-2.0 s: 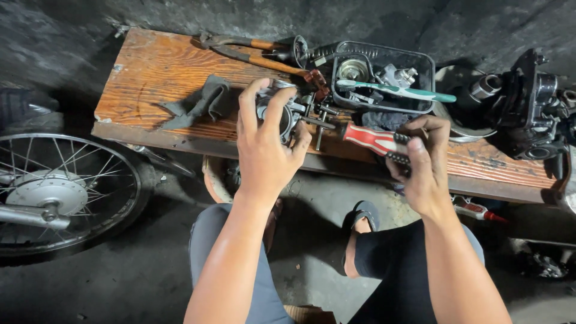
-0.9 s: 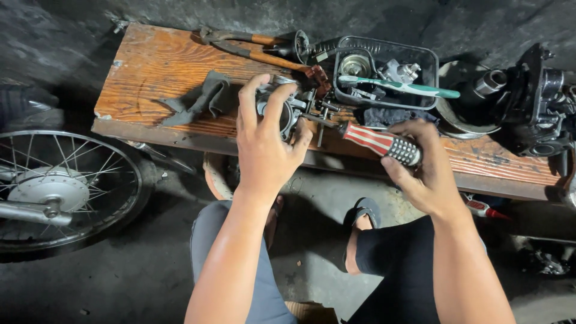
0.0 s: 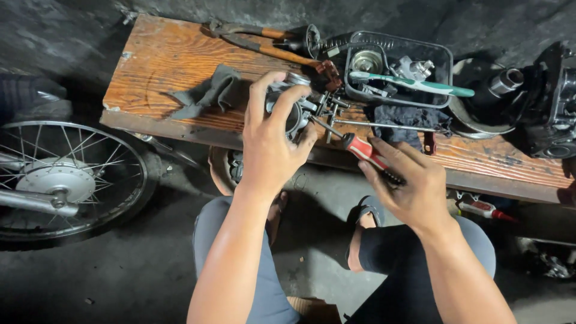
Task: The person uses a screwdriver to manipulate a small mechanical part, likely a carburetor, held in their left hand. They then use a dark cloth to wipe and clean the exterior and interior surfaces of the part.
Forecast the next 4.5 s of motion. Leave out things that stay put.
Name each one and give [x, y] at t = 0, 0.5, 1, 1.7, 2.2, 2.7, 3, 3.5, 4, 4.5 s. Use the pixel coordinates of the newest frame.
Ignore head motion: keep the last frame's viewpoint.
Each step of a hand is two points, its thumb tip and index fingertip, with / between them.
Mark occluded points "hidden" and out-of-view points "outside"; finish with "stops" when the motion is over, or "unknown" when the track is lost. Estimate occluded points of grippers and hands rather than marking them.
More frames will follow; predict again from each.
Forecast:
screwdriver with stars-and-stripes handle: [358, 148] [358, 155] [358, 154] [353, 159] [355, 155] [354, 152] stops
right hand: [361, 162]/[368, 141] [366, 168]/[363, 153] [374, 154]/[364, 155] [371, 157]/[360, 170] [361, 170]/[364, 146] [365, 186]/[367, 151] [361, 168]/[365, 145] [375, 145]/[366, 155] [362, 167]/[362, 143] [376, 144]/[363, 159]

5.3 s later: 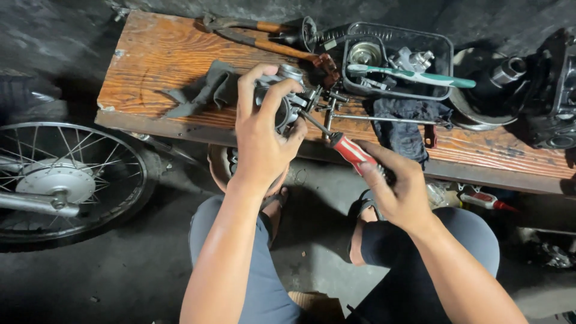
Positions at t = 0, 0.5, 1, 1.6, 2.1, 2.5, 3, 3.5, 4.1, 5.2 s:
right hand: [362, 166]/[356, 143] [377, 152]/[360, 146] [355, 163]/[353, 150] [351, 165]/[358, 141] [361, 156]/[352, 144] [370, 143]/[353, 153] [364, 163]/[369, 140] [364, 163]/[366, 138] [355, 169]/[363, 146] [362, 165]/[370, 140]

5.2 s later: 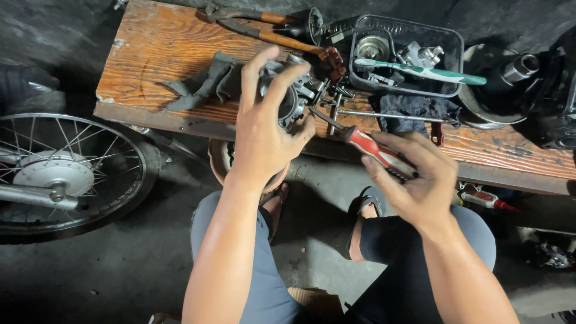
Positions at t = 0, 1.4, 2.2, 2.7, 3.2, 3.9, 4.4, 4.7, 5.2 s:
screwdriver with stars-and-stripes handle: [362, 141] [351, 141] [350, 139] [349, 145] [347, 144] [348, 144] [348, 144] [349, 143] [363, 138]
left hand: [307, 121]/[307, 71] [292, 125]/[269, 60] [299, 127]/[272, 60] [299, 129]/[274, 64] [300, 125]/[272, 63] [297, 125]/[275, 63] [300, 125]/[279, 64] [299, 126]/[279, 65] [305, 125]/[281, 64]
right hand: [367, 163]/[375, 137] [358, 161]/[364, 138] [358, 159]/[366, 137] [356, 162]/[362, 142] [355, 162]/[361, 141] [352, 161]/[360, 141] [354, 162]/[358, 143] [357, 157]/[362, 147] [376, 159]/[376, 135]

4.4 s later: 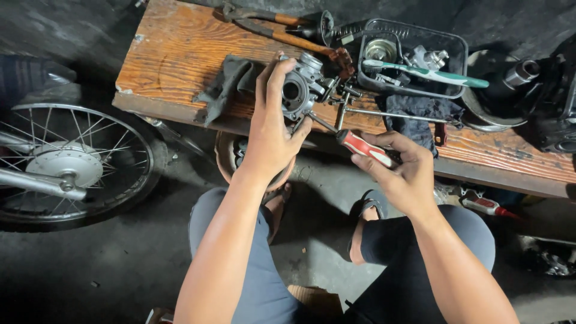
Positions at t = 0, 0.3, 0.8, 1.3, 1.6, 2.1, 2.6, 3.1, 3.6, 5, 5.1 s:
screwdriver with stars-and-stripes handle: [355, 143] [356, 142] [370, 138] [331, 25] [269, 12] [267, 28] [251, 16] [254, 20] stops
dark grey-green cloth: [228, 86] [228, 86] [228, 86] [227, 77] [235, 65] [233, 39] [247, 36] [295, 58] [344, 147] [310, 132] [307, 137]
left hand: [308, 124]/[292, 65] [307, 125]/[292, 65] [313, 124]/[294, 64] [245, 84]/[224, 57] [237, 81]/[227, 65] [224, 58]/[242, 48] [237, 49]/[223, 33] [319, 79]/[308, 74] [309, 88]/[306, 67] [286, 85]/[302, 75] [284, 85]/[302, 75]
right hand: [360, 161]/[364, 143] [363, 156]/[368, 147] [381, 159]/[382, 136] [349, 55]/[348, 17] [287, 34]/[283, 6] [275, 42]/[274, 25] [286, 27]/[282, 17] [308, 92]/[315, 58] [351, 130]/[355, 119] [307, 132]/[314, 122] [305, 134]/[313, 126]

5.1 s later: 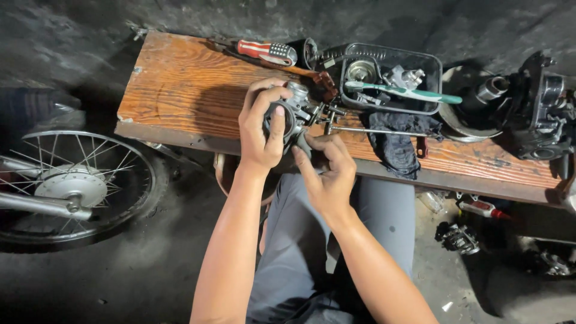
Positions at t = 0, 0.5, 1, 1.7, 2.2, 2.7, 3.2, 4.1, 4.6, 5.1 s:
dark grey-green cloth: [301, 151] [303, 161] [300, 157] [294, 146] [315, 173] [300, 152] [296, 153] [334, 172] [324, 197] [328, 175]
left hand: [276, 106]/[293, 97] [272, 111]/[289, 95] [267, 106]/[285, 89] [260, 114]/[275, 72] [298, 141]/[278, 84] [296, 136]/[282, 91] [299, 137]/[277, 89] [308, 169]/[270, 126] [308, 201]/[301, 161] [322, 192]/[308, 188]
right hand: [298, 149]/[306, 141] [300, 149]/[307, 140] [297, 148]/[307, 138] [297, 131]/[302, 117] [327, 147]/[320, 151] [291, 132]/[303, 125] [283, 134]/[282, 134] [321, 163]/[324, 140] [319, 201]/[317, 142] [328, 180]/[328, 172]

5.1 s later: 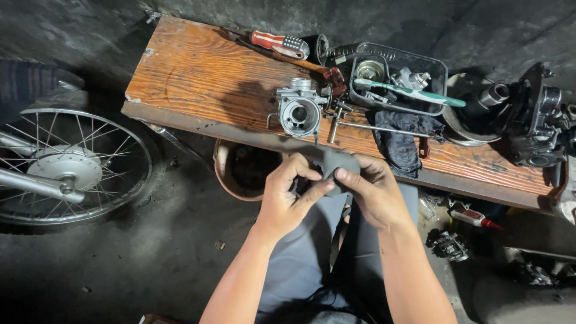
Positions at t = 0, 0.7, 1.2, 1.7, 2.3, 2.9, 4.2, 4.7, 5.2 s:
dark grey-green cloth: [336, 168] [340, 167] [330, 132] [315, 125] [327, 128] [315, 128] [329, 128] [305, 152] [305, 133]
left hand: [330, 184]/[317, 180] [312, 138]/[270, 87] [323, 132]/[309, 93] [319, 123]/[308, 92] [319, 137]/[310, 93] [313, 127]/[311, 94] [323, 130]/[310, 93] [316, 121]/[307, 92] [319, 121]/[311, 95]
right hand: [335, 174]/[334, 166] [345, 145]/[341, 150] [323, 142]/[320, 135] [321, 145]/[324, 122] [329, 137]/[316, 137] [307, 147]/[316, 148] [321, 139]/[329, 113] [321, 170]/[303, 137] [311, 159]/[319, 116]

